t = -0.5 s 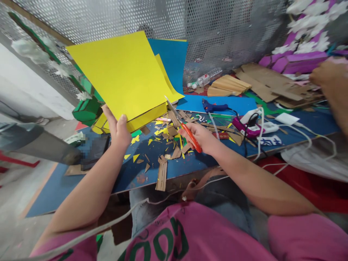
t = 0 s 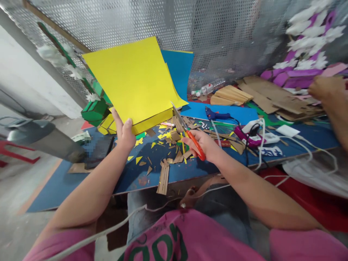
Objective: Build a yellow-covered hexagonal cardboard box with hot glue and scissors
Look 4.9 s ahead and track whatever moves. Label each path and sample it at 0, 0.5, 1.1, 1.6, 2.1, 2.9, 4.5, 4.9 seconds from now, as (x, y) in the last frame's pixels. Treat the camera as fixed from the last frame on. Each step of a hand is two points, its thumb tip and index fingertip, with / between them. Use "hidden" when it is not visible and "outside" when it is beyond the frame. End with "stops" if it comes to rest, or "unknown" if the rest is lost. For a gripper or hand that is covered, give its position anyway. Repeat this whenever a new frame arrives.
yellow paper sheet: (136, 80) (135, 81) (155, 93) (159, 92) (161, 93) (162, 93) (161, 94) (160, 95)
orange-handled scissors: (186, 130) (206, 131) hidden hidden (202, 94) stops
yellow-covered hexagonal cardboard box: (153, 121) (151, 121) (161, 129) (163, 130) stops
left hand: (129, 121)/(113, 106) (128, 120)/(123, 105) (143, 125)/(140, 112) (145, 126)/(142, 111) (137, 124)/(144, 111) (143, 127)/(144, 110) (149, 130)/(145, 108) (147, 130)/(142, 107)
right hand: (177, 140)/(187, 142) (201, 135)/(205, 140) unknown

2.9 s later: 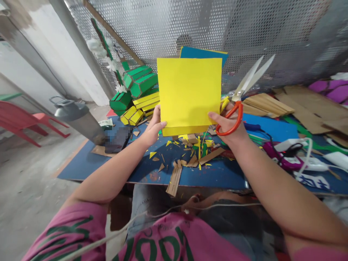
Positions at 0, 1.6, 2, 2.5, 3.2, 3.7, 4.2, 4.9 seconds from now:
yellow paper sheet: (190, 92) (189, 93) (187, 94) (189, 95) (177, 84) (180, 88) (185, 94) (188, 95)
orange-handled scissors: (237, 98) (239, 97) (237, 98) (245, 97) (242, 96) (252, 124) (245, 127) (245, 126)
yellow-covered hexagonal cardboard box: (185, 131) (185, 131) (185, 132) (187, 134) (177, 128) (180, 132) (181, 135) (182, 136)
left hand: (164, 124)/(167, 106) (170, 127)/(169, 105) (167, 127)/(166, 104) (167, 130)/(166, 106) (158, 126)/(154, 103) (158, 127)/(157, 102) (160, 127)/(161, 104) (162, 126)/(163, 103)
right hand: (206, 113)/(212, 105) (207, 113)/(214, 105) (203, 116)/(209, 100) (204, 117)/(214, 98) (227, 104)/(230, 107) (243, 135)/(248, 125) (240, 139)/(242, 129) (238, 138)/(245, 132)

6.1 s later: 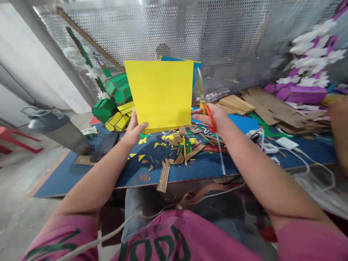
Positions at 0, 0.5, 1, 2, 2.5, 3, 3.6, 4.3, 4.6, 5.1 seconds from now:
yellow paper sheet: (161, 94) (166, 91) (159, 103) (156, 102) (149, 96) (136, 85) (134, 83) stops
orange-handled scissors: (203, 104) (200, 102) (200, 101) (193, 111) (194, 110) (181, 119) stops
yellow-covered hexagonal cardboard box: (163, 130) (159, 125) (152, 135) stops
left hand: (146, 126)/(142, 105) (150, 122)/(148, 110) (148, 115)/(148, 112) (151, 120)/(150, 113) (149, 116)/(148, 110) (141, 111)/(141, 107) stops
right hand: (191, 117)/(199, 114) (185, 113)/(193, 110) (185, 114)/(190, 110) (178, 120)/(184, 116) (182, 116)/(185, 117) (172, 129)/(180, 127) (173, 127)/(179, 127) stops

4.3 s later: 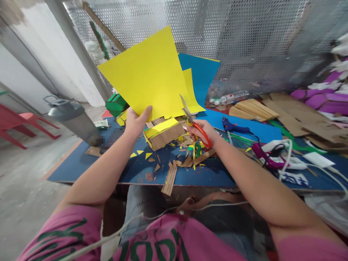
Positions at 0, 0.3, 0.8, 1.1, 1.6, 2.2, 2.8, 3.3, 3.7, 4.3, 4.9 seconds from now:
yellow paper sheet: (148, 78) (148, 78) (147, 77) (151, 79) (152, 79) (153, 79) (151, 82) (177, 108) (184, 100) (150, 72) (147, 70)
orange-handled scissors: (192, 121) (192, 121) (193, 121) (192, 120) (192, 121) (193, 120) (195, 119) (207, 116) (218, 114) (183, 130) (184, 127)
left hand: (151, 107)/(150, 103) (152, 107)/(151, 104) (152, 107)/(150, 103) (155, 109)/(153, 106) (154, 109)/(153, 104) (154, 109)/(153, 103) (147, 104)/(149, 103) (162, 119)/(165, 114) (171, 119)/(169, 118) (149, 102)/(150, 104) (147, 101)/(148, 102)
right hand: (182, 129)/(190, 131) (182, 129)/(190, 131) (183, 128)/(190, 131) (182, 126)/(189, 130) (182, 126)/(190, 130) (183, 127)/(191, 131) (186, 122)/(192, 128) unknown

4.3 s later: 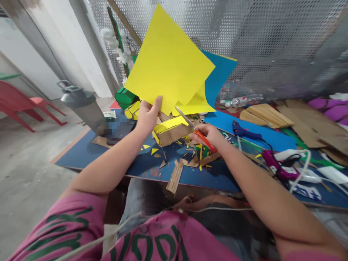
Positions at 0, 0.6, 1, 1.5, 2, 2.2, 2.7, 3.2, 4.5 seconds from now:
yellow paper sheet: (167, 64) (165, 61) (178, 69) (187, 76) (191, 78) (192, 76) (189, 77) (189, 77) (189, 82)
left hand: (163, 96)/(163, 99) (161, 95)/(161, 96) (169, 100)/(169, 104) (175, 104)/(171, 105) (172, 103)/(171, 105) (171, 102)/(172, 107) (172, 102)/(171, 110) (173, 103)/(172, 109) (170, 100)/(169, 104)

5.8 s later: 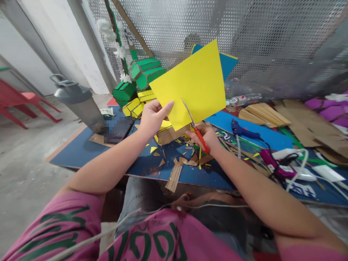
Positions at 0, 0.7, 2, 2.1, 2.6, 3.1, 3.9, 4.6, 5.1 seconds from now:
yellow paper sheet: (191, 86) (190, 87) (200, 91) (201, 91) (202, 94) (201, 92) (196, 100) (204, 108) (204, 107)
orange-handled scissors: (194, 127) (195, 127) (195, 128) (195, 128) (194, 128) (193, 129) (189, 131) stops
left hand: (175, 102)/(173, 106) (175, 103)/(171, 108) (181, 108)/(177, 112) (181, 108)/(177, 112) (181, 108)/(176, 113) (180, 108)/(174, 113) (174, 101)/(174, 100) (181, 107)/(178, 108) (179, 107)/(177, 107)

